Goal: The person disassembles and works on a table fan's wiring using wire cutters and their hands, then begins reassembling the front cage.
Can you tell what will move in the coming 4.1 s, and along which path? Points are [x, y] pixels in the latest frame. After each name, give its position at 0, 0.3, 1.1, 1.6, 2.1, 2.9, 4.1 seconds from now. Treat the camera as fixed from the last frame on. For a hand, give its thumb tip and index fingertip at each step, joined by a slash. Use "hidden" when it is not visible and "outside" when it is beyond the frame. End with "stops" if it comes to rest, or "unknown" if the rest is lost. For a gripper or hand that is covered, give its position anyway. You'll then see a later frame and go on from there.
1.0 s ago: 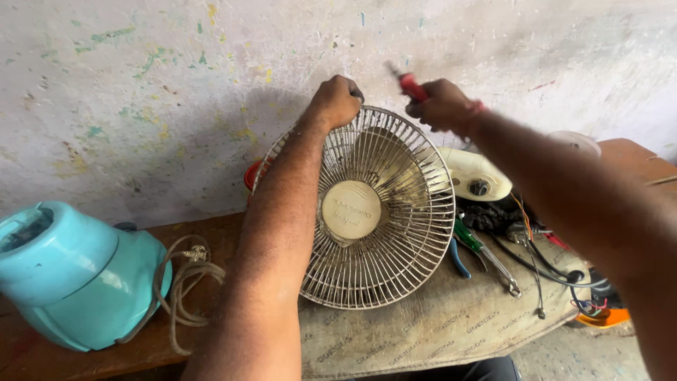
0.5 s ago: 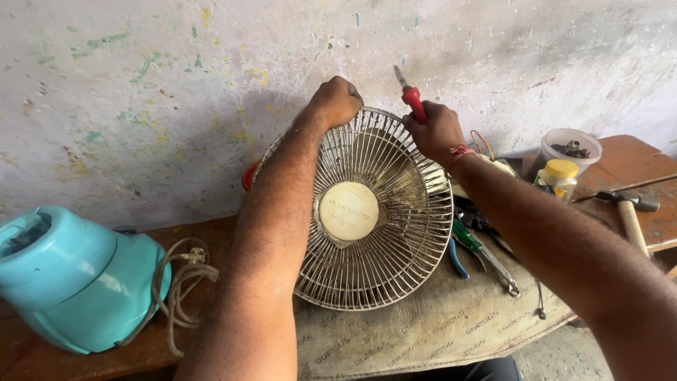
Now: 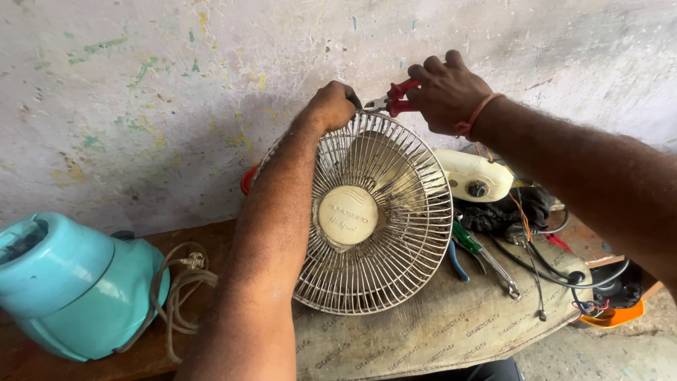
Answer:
red-handled wire cutters: [395, 101] [386, 100] [390, 105] [413, 108] [518, 211] [458, 246] [203, 290]
left hand: [349, 111]/[358, 109] [349, 110]/[358, 107] [349, 110]/[360, 107] [350, 111]/[358, 108] [265, 117]/[264, 107] [228, 211]/[241, 192] [231, 289]/[212, 274]
right hand: [424, 101]/[400, 103] [409, 102]/[402, 97] [408, 110]/[396, 108] [406, 118]/[409, 123] [511, 212]/[505, 206] [459, 273]/[446, 254] [303, 180]/[305, 164]

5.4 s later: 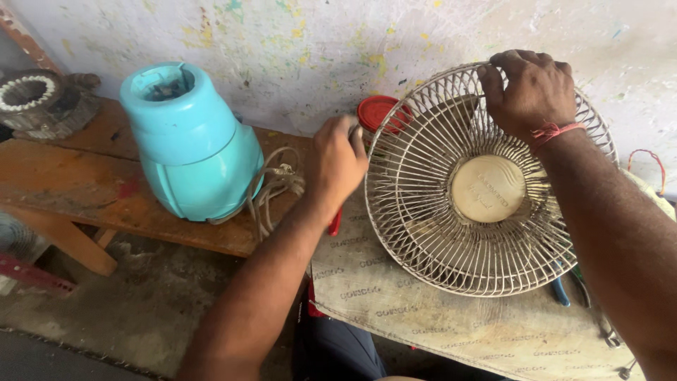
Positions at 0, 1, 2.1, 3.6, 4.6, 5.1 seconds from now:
left hand: [360, 146]/[352, 128] [379, 125]/[380, 123] [384, 120]/[381, 119] [375, 131]/[383, 123] [371, 138]/[385, 128] [384, 129]/[380, 129]
right hand: [486, 70]/[496, 65] [490, 71]/[499, 69] [492, 73]/[500, 77] stops

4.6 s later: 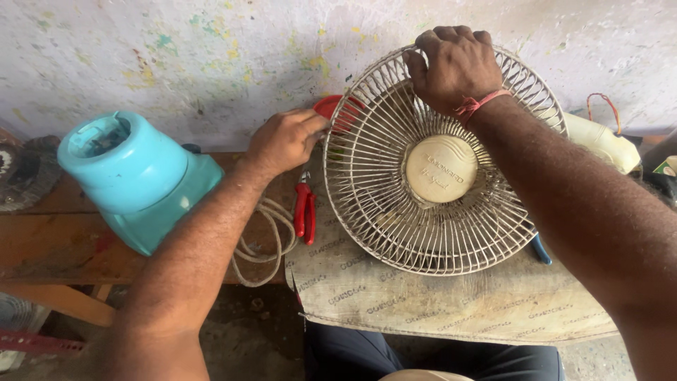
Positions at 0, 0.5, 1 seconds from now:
left hand: [316, 138]/[326, 125] [327, 126]/[324, 126] [322, 117]/[319, 124]

